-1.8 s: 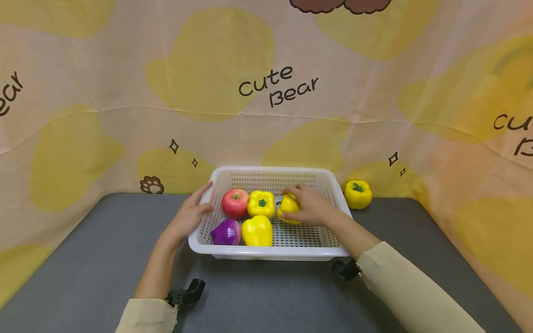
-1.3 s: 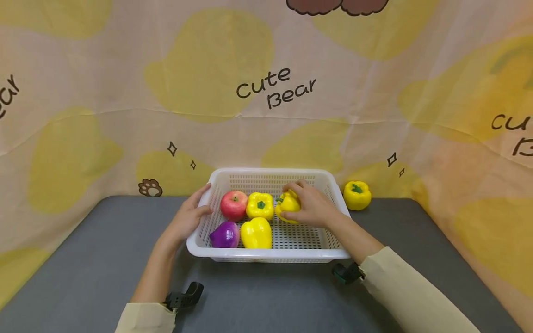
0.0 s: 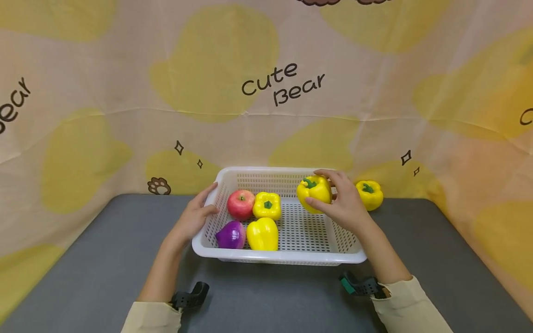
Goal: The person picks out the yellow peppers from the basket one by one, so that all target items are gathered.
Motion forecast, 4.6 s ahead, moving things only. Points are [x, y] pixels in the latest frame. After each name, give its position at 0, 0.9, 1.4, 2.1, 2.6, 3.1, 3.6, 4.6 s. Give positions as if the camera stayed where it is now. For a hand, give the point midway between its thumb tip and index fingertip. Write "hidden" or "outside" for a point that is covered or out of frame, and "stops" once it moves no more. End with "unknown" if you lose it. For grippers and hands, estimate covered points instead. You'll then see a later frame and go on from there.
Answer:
yellow bell pepper: [314, 194] [323, 190] [322, 192] [341, 179] [376, 172] [404, 167] [411, 169] [408, 179]
right hand: [308, 187] [318, 180] [316, 180] [335, 171] [372, 163] [404, 156] [412, 157] [410, 166]

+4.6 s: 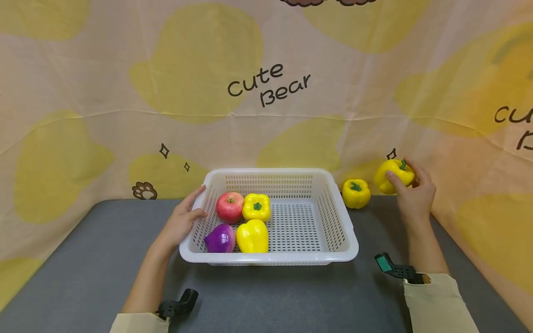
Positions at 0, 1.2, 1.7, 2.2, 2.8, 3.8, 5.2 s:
yellow bell pepper: [393, 177] [383, 199] stops
right hand: [395, 164] [379, 190] [378, 191] [379, 189] [381, 191] [406, 152] [291, 184]

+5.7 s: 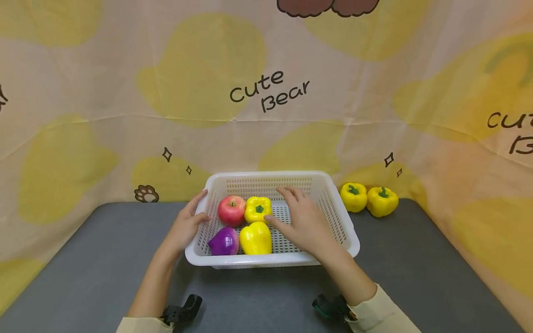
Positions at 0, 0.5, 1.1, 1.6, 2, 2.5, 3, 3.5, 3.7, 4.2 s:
right hand: [268, 204] [248, 219] [244, 230] [246, 232] [248, 234] [251, 236] [248, 228] [246, 236] [246, 236] [246, 232]

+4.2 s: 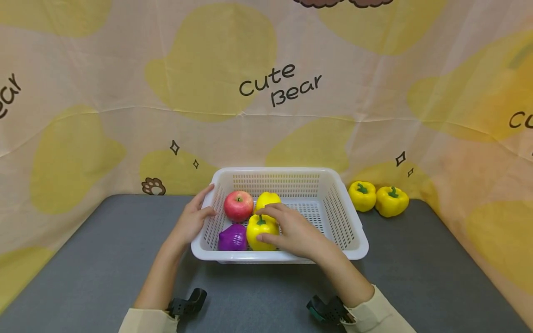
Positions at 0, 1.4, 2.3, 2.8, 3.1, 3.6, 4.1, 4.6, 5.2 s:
yellow bell pepper: [262, 233] [309, 196] [361, 189] [376, 203] [377, 207] [369, 211] stops
right hand: [253, 229] [306, 188] [363, 180] [376, 198] [375, 202] [366, 208] stops

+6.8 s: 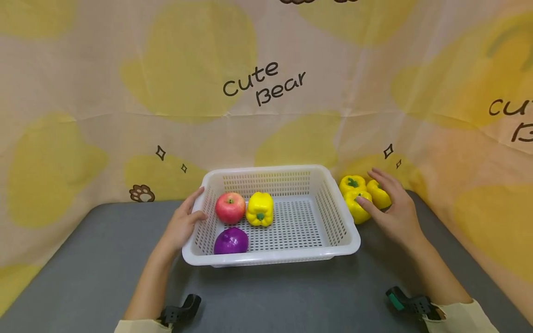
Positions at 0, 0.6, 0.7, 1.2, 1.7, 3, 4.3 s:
right hand: [361, 186] [334, 193] [328, 194] [289, 192] [260, 183] [247, 202] [252, 201]

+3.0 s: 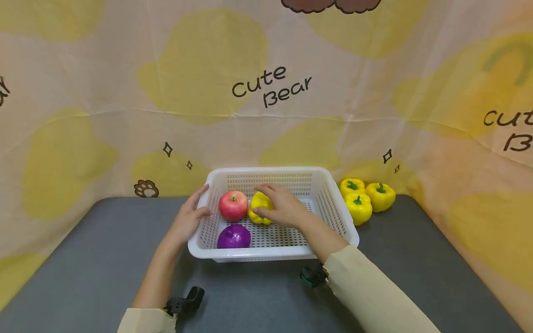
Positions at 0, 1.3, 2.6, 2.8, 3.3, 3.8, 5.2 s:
yellow bell pepper: [261, 208] [261, 209] [263, 205] [265, 206] [266, 206] [269, 205] [364, 194]
right hand: [250, 200] [255, 200] [253, 203] [255, 203] [256, 202] [260, 202] [359, 192]

